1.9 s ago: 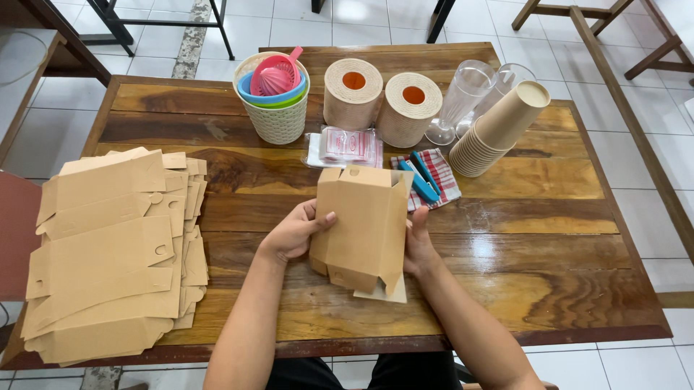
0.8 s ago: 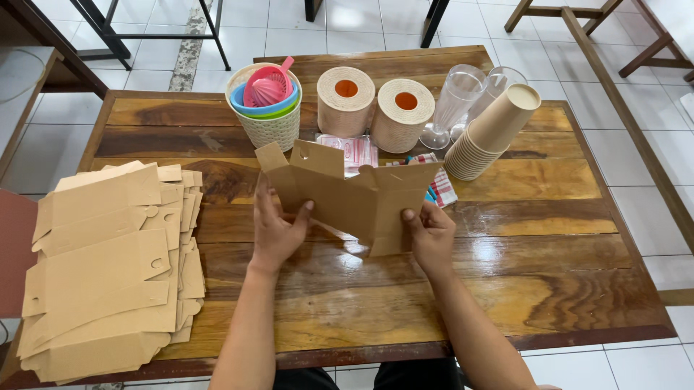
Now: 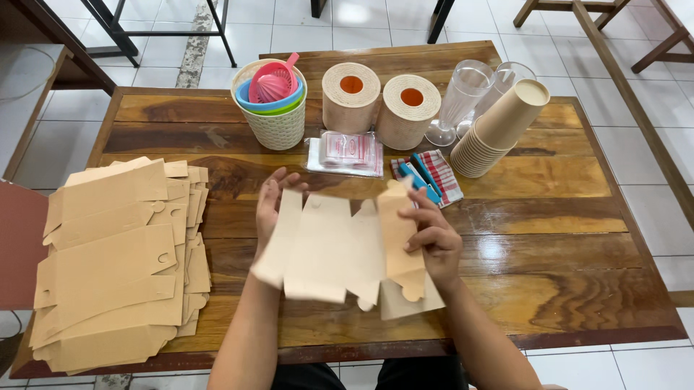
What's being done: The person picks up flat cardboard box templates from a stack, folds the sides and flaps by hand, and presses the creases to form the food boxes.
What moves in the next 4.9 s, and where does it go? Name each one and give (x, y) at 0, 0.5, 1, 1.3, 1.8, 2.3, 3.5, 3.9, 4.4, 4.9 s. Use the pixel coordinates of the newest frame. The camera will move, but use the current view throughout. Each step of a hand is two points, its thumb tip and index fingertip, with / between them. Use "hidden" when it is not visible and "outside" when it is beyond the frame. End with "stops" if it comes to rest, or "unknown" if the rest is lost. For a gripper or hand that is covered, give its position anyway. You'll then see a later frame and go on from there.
brown cardboard box template: (347, 249) (392, 309) (372, 314) (377, 315) (375, 316) (375, 315) (356, 319) (358, 314) (354, 301) (378, 294)
left hand: (273, 182)/(283, 169) (350, 250)/(357, 240) (346, 253)/(351, 246) (351, 254)/(358, 248) (341, 252)/(343, 254) (344, 249)/(345, 252) (332, 253)/(333, 254) (330, 249)/(331, 249) (321, 234)/(322, 235) (339, 231)/(338, 225)
right hand: (398, 240)/(404, 248) (391, 244)/(388, 249) (398, 222)/(398, 204) (357, 251)/(376, 249) (361, 239)/(385, 244) (354, 243)/(371, 246) (381, 257)/(384, 257) (383, 251)/(383, 248) (390, 254)/(378, 224) (401, 211)/(401, 197)

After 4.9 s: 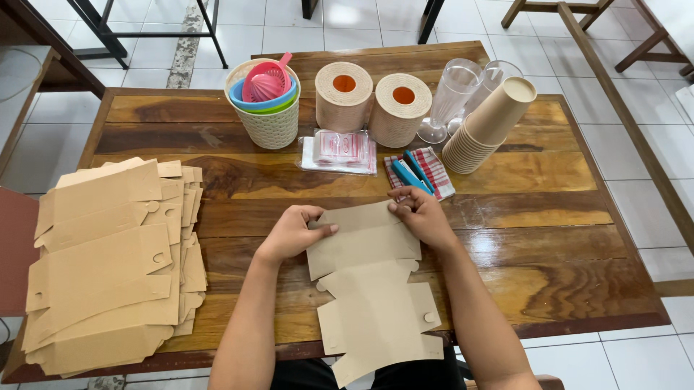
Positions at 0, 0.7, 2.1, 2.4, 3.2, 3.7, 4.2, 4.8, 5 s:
brown cardboard box template: (372, 288) (374, 293) (403, 264) stops
left hand: (332, 228)/(331, 222) (327, 236)/(330, 235) (343, 235)/(345, 214) (340, 226)/(339, 217) (342, 230)/(348, 214) (342, 235)/(342, 221) stops
right hand: (392, 206)/(392, 193) (380, 217)/(390, 212) (356, 229)/(358, 208) (357, 231)/(356, 223) (354, 234)/(354, 231) (354, 238)/(355, 229) (354, 239)/(355, 226) (355, 239)/(357, 232) (357, 240)/(360, 233)

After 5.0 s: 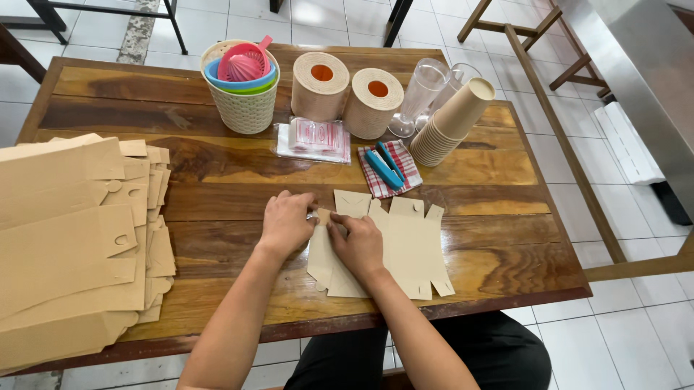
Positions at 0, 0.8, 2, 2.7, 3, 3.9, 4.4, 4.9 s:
brown cardboard box template: (378, 247) (378, 245) (350, 236) (346, 235) stops
left hand: (315, 221)/(315, 206) (318, 225)/(317, 214) (309, 196)/(309, 179) (317, 229)/(319, 199) (319, 226)/(320, 211) (328, 229)/(325, 206) (340, 232)/(326, 205) (343, 223)/(336, 202)
right hand: (330, 225)/(333, 219) (326, 245)/(337, 218) (315, 229)/(318, 209) (324, 230)/(327, 208) (328, 235)/(335, 209) (347, 205)/(338, 193) (350, 227)/(340, 208) (354, 213)/(352, 201)

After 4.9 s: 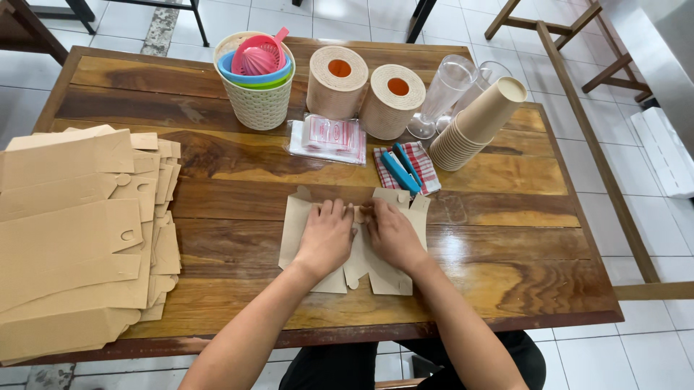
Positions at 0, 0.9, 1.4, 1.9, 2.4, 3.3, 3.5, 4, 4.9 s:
brown cardboard box template: (354, 242) (356, 245) (356, 247) (348, 262) (348, 261) (339, 244) (333, 241) (337, 248) (334, 250)
left hand: (356, 229)/(349, 207) (358, 220)/(352, 211) (358, 226)/(351, 212) (351, 233)/(341, 230) (352, 226)/(346, 226) (343, 206)/(338, 213) (334, 200)/(327, 211) (341, 208)/(337, 214) (346, 212)/(342, 213)
right hand: (367, 219)/(366, 206) (371, 218)/(367, 207) (365, 225)/(363, 214) (358, 226)/(357, 223) (361, 220)/(358, 212) (398, 205)/(398, 191) (405, 198)/(413, 179) (413, 199)/(426, 178) (374, 211)/(364, 187)

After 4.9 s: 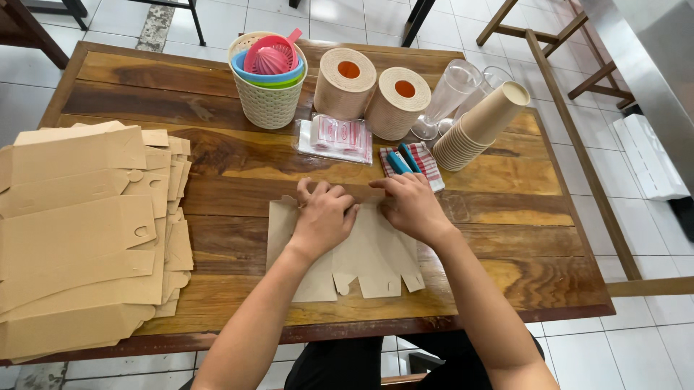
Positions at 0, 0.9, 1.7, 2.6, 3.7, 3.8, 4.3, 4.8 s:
brown cardboard box template: (344, 245) (335, 247) (335, 246) (322, 237) stops
left hand: (356, 208)/(352, 209) (353, 238)/(356, 221) (359, 238)/(360, 215) (359, 243)/(370, 211) (379, 242)/(387, 220) stops
right hand: (383, 207)/(374, 184) (363, 235)/(364, 217) (366, 242)/(368, 217) (393, 225)/(394, 197) (396, 229)/(391, 219) (395, 228)/(392, 217) (402, 233)/(400, 223) (395, 243)/(395, 218)

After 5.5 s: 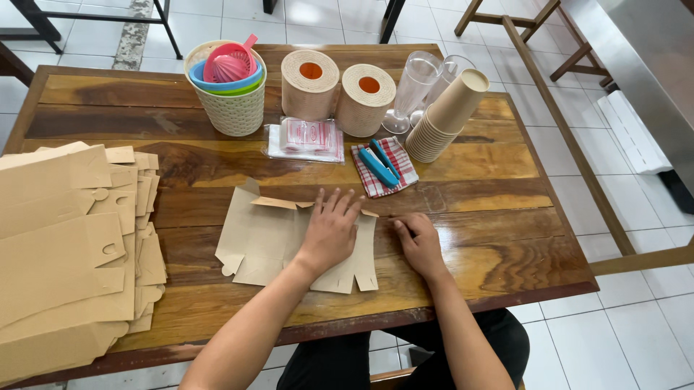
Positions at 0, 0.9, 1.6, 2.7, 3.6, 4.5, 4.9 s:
brown cardboard box template: (298, 242) (348, 230) (367, 256) stops
left hand: (355, 228)/(362, 200) (322, 165)/(330, 151) (283, 256)/(271, 227) (302, 229)/(306, 213) (304, 227)/(302, 221) (308, 234)/(305, 213) (326, 242)/(321, 235)
right hand: (395, 221)/(390, 219) (425, 225)/(413, 194) (381, 225)/(366, 189) (315, 232)/(312, 221) (319, 243)/(313, 220) (350, 230)/(342, 189) (341, 225)/(336, 206)

